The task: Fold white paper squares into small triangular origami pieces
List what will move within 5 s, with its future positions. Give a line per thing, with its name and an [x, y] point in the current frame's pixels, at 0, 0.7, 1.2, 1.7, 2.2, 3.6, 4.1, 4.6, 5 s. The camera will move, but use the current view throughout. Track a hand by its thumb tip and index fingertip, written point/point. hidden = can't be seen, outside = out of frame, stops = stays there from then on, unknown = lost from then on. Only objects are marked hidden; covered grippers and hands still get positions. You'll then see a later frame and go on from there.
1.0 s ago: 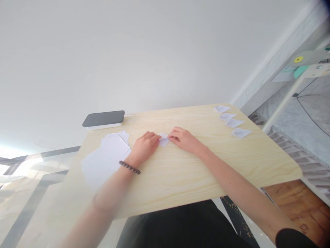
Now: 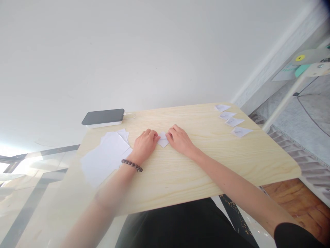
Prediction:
left hand: [158, 137]/[157, 138] [159, 138]/[159, 138] [160, 136]/[159, 136] [162, 136]/[162, 133] [161, 136]/[162, 135] [161, 137]/[164, 141] stops
right hand: [168, 134]/[170, 137] [166, 135]/[169, 135] [169, 133]/[168, 136] [168, 134]/[171, 135] [166, 138]/[169, 143] [168, 137]/[174, 144] [168, 135]/[175, 142] [166, 139]/[173, 145] [167, 139]/[173, 145]

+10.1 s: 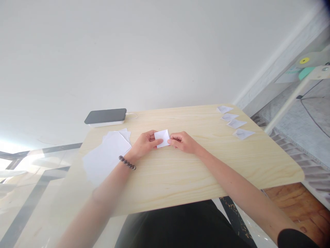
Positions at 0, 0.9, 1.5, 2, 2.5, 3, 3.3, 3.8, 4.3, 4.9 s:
right hand: [169, 142]/[175, 147] [171, 135]/[170, 134] [170, 138]/[169, 140] [170, 137]/[171, 140] [169, 136]/[172, 138] [169, 140]/[167, 138] [169, 137]/[167, 137] [168, 139]/[165, 139] stops

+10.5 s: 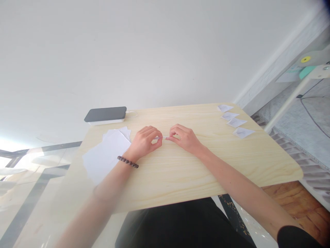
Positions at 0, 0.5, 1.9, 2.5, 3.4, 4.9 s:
left hand: [160, 139]/[162, 139] [161, 139]/[164, 136] [160, 136]/[161, 136] [161, 136]/[161, 136] [159, 132]/[161, 131] [164, 137]/[165, 132]
right hand: [168, 139]/[172, 138] [170, 137]/[171, 139] [172, 133]/[171, 135] [171, 134]/[172, 137] [171, 134]/[172, 136] [167, 142]/[165, 136]

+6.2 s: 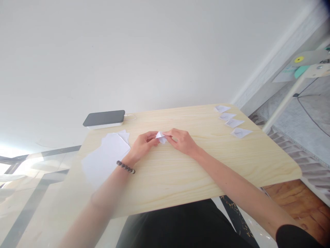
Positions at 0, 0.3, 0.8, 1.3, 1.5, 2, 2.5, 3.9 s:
right hand: [168, 138]/[163, 136] [168, 139]/[162, 137] [166, 139]/[165, 140] [167, 136]/[166, 139] [168, 138]/[166, 140] [165, 138]/[168, 142] [166, 138]/[168, 138] [168, 143]/[168, 139]

